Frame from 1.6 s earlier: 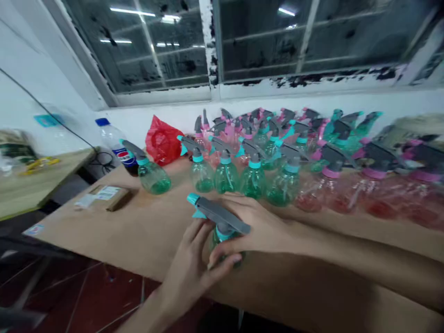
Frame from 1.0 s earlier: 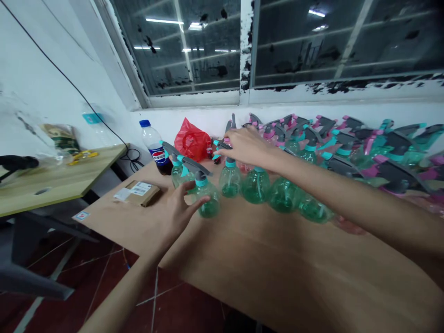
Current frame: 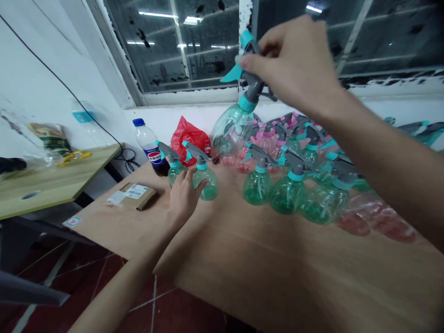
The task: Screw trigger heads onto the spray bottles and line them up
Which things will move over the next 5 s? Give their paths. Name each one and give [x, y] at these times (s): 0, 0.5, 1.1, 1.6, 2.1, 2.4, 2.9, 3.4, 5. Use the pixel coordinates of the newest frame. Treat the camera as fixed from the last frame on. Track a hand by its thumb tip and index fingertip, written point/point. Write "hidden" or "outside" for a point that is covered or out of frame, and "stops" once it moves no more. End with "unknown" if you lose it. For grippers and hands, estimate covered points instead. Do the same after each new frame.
green spray bottle with grey and teal trigger: [236, 120] [305, 243] [335, 261] [398, 283] outside outside outside [443, 271] [435, 271]
left hand: [205, 180]/[198, 170] [205, 178]/[198, 169] [322, 271]/[296, 209] outside/[375, 224] outside/[420, 218] outside/[397, 229] [374, 282]/[368, 244] [374, 282]/[365, 246] [360, 263]/[355, 239]
right hand: [243, 57]/[248, 83] [298, 211]/[309, 217] [344, 232]/[365, 242] outside outside outside outside/[437, 221] outside outside/[428, 229]

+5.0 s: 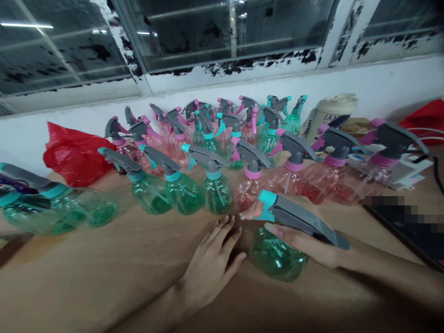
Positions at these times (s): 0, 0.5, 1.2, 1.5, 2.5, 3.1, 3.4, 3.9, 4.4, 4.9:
left hand: [243, 254]/[243, 230] [234, 241]/[241, 231] [238, 247]/[243, 230] [239, 248]/[244, 227] [241, 251]/[244, 230] [243, 252]/[246, 233] [243, 250]/[244, 230] [243, 248]/[245, 228] [243, 252]/[246, 230] [242, 252]/[246, 230]
right hand: [266, 228]/[247, 223] [265, 227]/[252, 221] [265, 225]/[249, 218] [267, 225]/[258, 230] [267, 227]/[252, 219] [267, 231]/[264, 231] [271, 237]/[255, 217] [274, 235]/[258, 224] [272, 231]/[257, 222] [274, 230]/[264, 229]

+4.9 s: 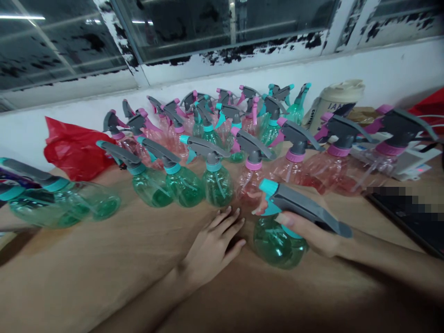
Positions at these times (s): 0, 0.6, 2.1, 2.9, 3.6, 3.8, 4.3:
green spray bottle with grey and teal trigger: [282, 236] [281, 235] [281, 236] [164, 282] [117, 220] [116, 215] [122, 203]
green spray bottle with grey and teal trigger: [148, 183] [148, 183] [148, 183] [148, 183] [148, 183] [148, 183] [115, 164]
right hand: [273, 219]/[263, 219] [269, 222]/[253, 206] [268, 219]/[253, 202] [93, 329]/[95, 265] [104, 169]/[132, 164] [103, 167]/[132, 165] [44, 114]/[93, 125]

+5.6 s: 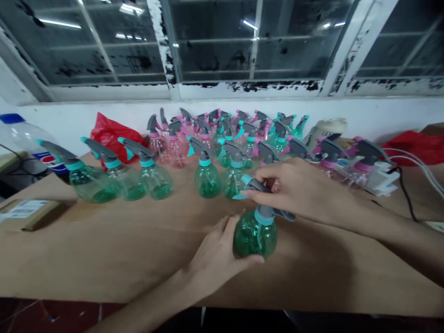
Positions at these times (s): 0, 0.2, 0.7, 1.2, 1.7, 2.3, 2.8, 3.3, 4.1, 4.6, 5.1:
green spray bottle with grey and teal trigger: [257, 229] [269, 228] [297, 227] [294, 218] [295, 213] [297, 216] stops
left hand: [261, 259]/[245, 213] [274, 256]/[259, 213] [309, 255]/[289, 213] [294, 250]/[282, 205] [278, 242]/[275, 202] [273, 234]/[275, 203] [270, 235]/[274, 209] [269, 231]/[271, 206] [274, 239]/[272, 211] stops
right hand: [247, 192]/[274, 197] [268, 197]/[283, 197] [301, 212]/[294, 189] [294, 195]/[298, 189] [294, 192]/[291, 180] [297, 191]/[296, 185] [299, 195]/[292, 181] [300, 193]/[289, 185] [297, 195]/[295, 192] unknown

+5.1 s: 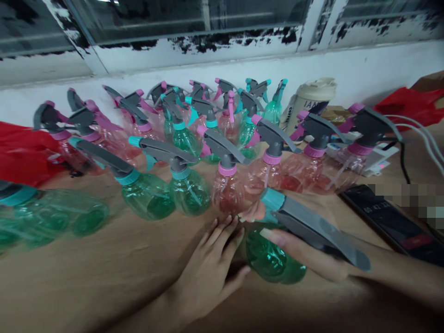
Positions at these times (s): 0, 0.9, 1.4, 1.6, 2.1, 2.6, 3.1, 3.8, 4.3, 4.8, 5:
green spray bottle with grey and teal trigger: [277, 248] [276, 247] [276, 248] [276, 248] [277, 249] [276, 247] [276, 248] [281, 250] [261, 292] outside outside
left hand: [246, 268]/[244, 230] [245, 267]/[244, 230] [244, 268]/[243, 232] [244, 268]/[243, 232] [245, 268]/[244, 232] [246, 267]/[244, 232] [245, 268]/[245, 233] [248, 281]/[242, 226] outside/[240, 234] outside/[180, 298] outside/[134, 310]
right hand: [268, 240]/[257, 232] [264, 247]/[245, 210] [266, 238]/[258, 223] [267, 235]/[263, 227] [262, 239]/[267, 230] [262, 243]/[246, 212] [265, 235]/[254, 226] [264, 246]/[254, 226] [233, 285]/[221, 261] outside/[106, 311] outside/[66, 325]

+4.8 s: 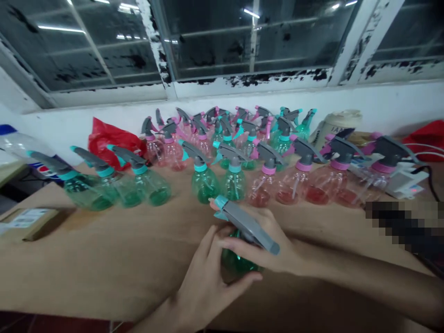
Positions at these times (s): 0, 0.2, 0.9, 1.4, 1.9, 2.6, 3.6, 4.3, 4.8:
green spray bottle with grey and teal trigger: [241, 248] [216, 252] [174, 202] [174, 192] [175, 189] [176, 185] stops
green spray bottle with grey and teal trigger: [204, 181] [204, 181] [204, 181] [201, 180] [194, 188] [253, 239] [287, 240] [287, 226] [286, 225]
left hand: [259, 271]/[242, 233] [230, 271]/[215, 233] [179, 207]/[165, 188] [178, 197]/[163, 181] [178, 195]/[163, 179] [257, 273]/[235, 221] [294, 275]/[278, 219] [248, 230]/[254, 220] [247, 230]/[256, 225]
right hand: [223, 246]/[215, 218] [204, 274]/[191, 224] [183, 158]/[200, 152] [184, 149]/[198, 151] [182, 147]/[200, 149] [242, 208]/[261, 211] [279, 215]/[268, 200] [277, 201]/[273, 200] [276, 203]/[269, 196]

